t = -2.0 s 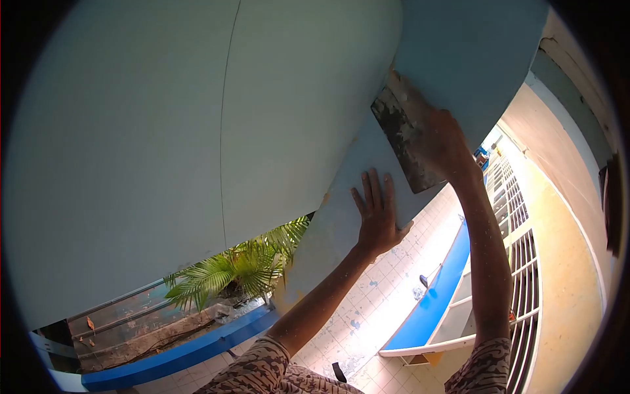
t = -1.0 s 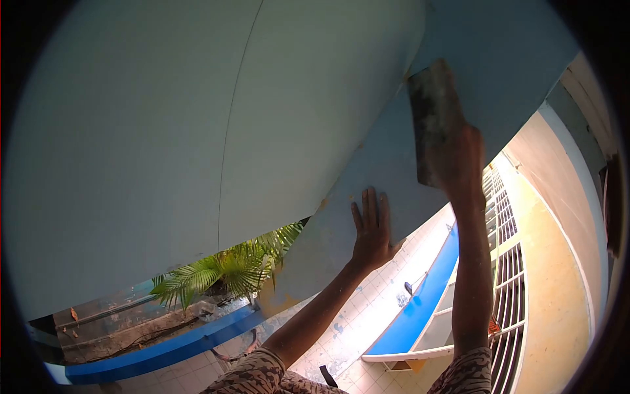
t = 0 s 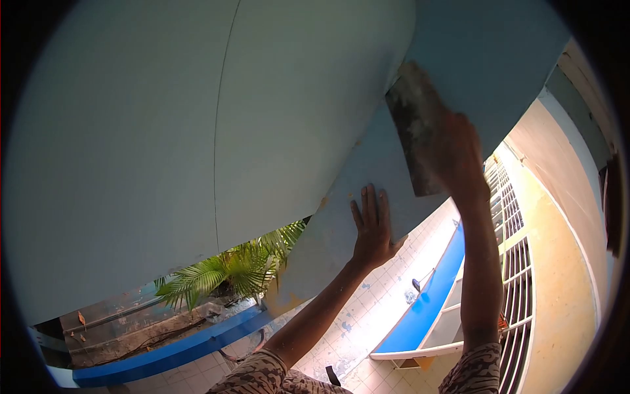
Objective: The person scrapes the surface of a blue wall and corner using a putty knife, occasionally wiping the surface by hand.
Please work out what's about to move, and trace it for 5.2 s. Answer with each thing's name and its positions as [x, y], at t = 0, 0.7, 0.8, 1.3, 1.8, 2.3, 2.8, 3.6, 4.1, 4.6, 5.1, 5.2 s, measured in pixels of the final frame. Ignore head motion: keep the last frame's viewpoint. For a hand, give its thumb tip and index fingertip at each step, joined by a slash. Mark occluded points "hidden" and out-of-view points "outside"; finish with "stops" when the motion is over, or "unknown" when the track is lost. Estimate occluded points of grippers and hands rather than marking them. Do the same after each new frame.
wide rectangular paint-stained scraper (putty knife): [419, 133] [432, 122] [405, 157] [388, 161] [390, 170] [395, 166] [378, 179] [431, 236] [411, 229] [416, 224] [422, 214] [420, 213]
left hand: [408, 236]/[379, 193] [407, 235]/[376, 195] [407, 235]/[375, 195] [401, 239]/[363, 206] [396, 238]/[364, 206] [401, 240]/[362, 207] [400, 241]/[364, 208] [380, 254]/[374, 234] [383, 247]/[375, 223] [380, 265]/[369, 232] [411, 261]/[412, 219] [403, 245]/[404, 202]
right hand: [430, 127]/[430, 60] [428, 139]/[434, 80] [414, 167]/[410, 110] [390, 182]/[399, 122] [379, 184]/[407, 132] [396, 179]/[406, 126] [380, 192]/[392, 143] [425, 240]/[446, 233] [424, 225]/[431, 223] [429, 213]/[429, 224] [437, 211]/[434, 223] [433, 208]/[432, 215]

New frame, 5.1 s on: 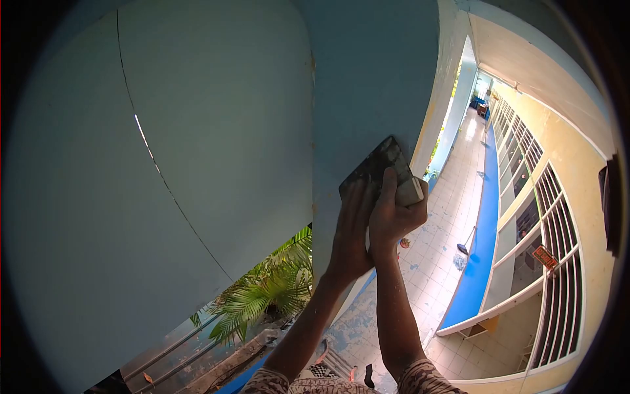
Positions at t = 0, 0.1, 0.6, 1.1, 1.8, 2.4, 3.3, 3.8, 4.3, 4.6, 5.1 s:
wide rectangular paint-stained scraper (putty knife): [380, 180] [382, 180] [364, 178] [356, 166] [351, 172] [344, 156] [331, 155] [331, 164] hidden hidden hidden
left hand: [391, 231]/[372, 190] [382, 218]/[362, 175] [372, 194]/[366, 158] [379, 177]/[367, 143] [372, 177]/[362, 150] [369, 160]/[353, 130] [354, 162]/[336, 139] [347, 171]/[330, 149] [359, 167]/[341, 163] [362, 168]/[344, 166] [353, 168]/[334, 164]
right hand: [393, 171]/[397, 185] [388, 171]/[394, 178] [394, 165]/[400, 154] [384, 146]/[382, 138] [371, 146]/[372, 140] [364, 126]/[363, 126] [342, 127]/[346, 131] [337, 139]/[340, 143] [339, 135]/[342, 137] [336, 139]/[341, 138] [328, 134]/[332, 136]

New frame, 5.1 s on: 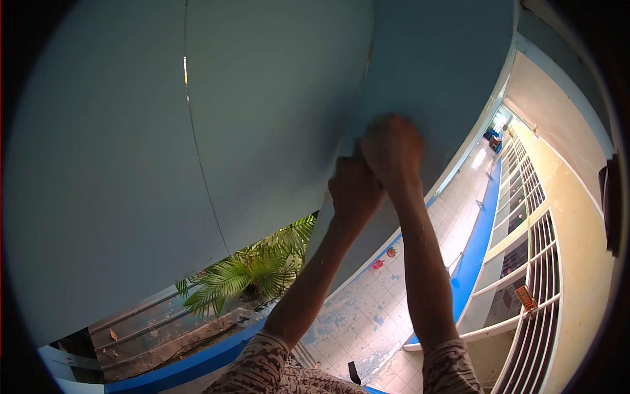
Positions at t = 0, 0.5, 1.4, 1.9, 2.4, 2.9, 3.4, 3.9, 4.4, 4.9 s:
wide rectangular paint-stained scraper (putty knife): hidden [396, 152] hidden hidden [384, 184] [399, 173] [402, 157] [406, 152] [412, 174] [418, 155]
left hand: [385, 172]/[366, 163] [413, 179]/[400, 140] [402, 159]/[396, 134] [394, 143]/[372, 136] [401, 197]/[401, 161] [422, 195]/[416, 150] [430, 173]/[424, 126] [431, 176]/[429, 130] [433, 192]/[435, 148] [441, 183]/[442, 138]
right hand: [370, 133]/[373, 136] [411, 133]/[413, 135] [404, 104]/[405, 106] [377, 110]/[381, 108] [420, 174]/[420, 165] [439, 162]/[433, 160] [445, 136]/[440, 134] [455, 140]/[449, 134] [458, 159]/[453, 156] [469, 147]/[462, 141]

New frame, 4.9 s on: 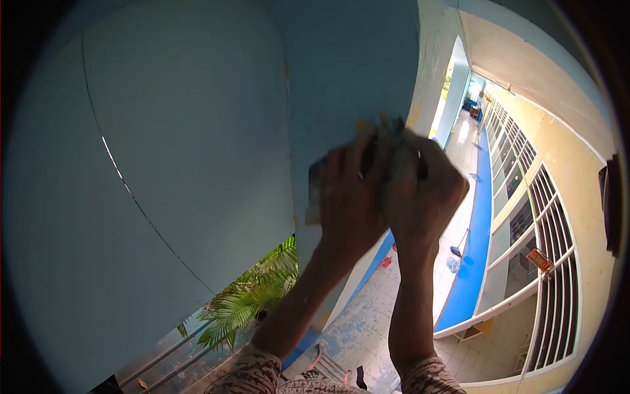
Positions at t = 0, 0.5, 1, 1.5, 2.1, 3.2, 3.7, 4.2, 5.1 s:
wide rectangular paint-stained scraper (putty knife): [358, 167] [357, 151] [362, 161] [361, 134] [358, 148] [313, 328] hidden hidden [323, 153]
left hand: [397, 188]/[384, 139] [395, 171]/[382, 119] [397, 173]/[388, 126] [400, 152]/[389, 102] [395, 165]/[387, 117] [319, 320]/[315, 314] unknown
right hand: [414, 142]/[405, 136] [412, 127]/[406, 125] [419, 133]/[408, 130] [417, 104]/[409, 106] [422, 124]/[412, 116] [377, 55]/[423, 17] unknown

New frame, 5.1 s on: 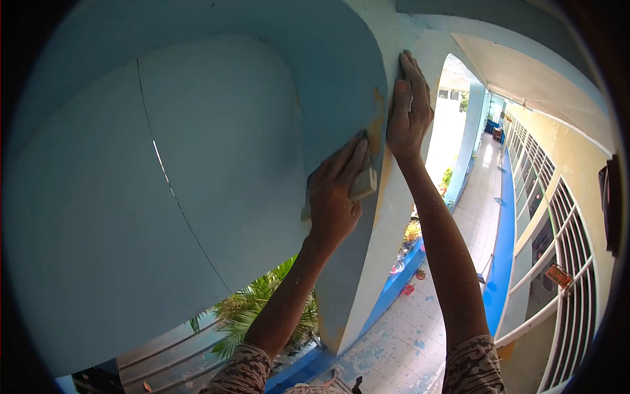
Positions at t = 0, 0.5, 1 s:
wide rectangular paint-stained scraper (putty knife): [343, 179] [345, 153] [343, 162]
left hand: [351, 184]/[363, 139] [351, 160]/[361, 119] [354, 166]/[363, 123]
right hand: [406, 80]/[405, 57] [407, 95]/[407, 73] [404, 138]/[403, 115]

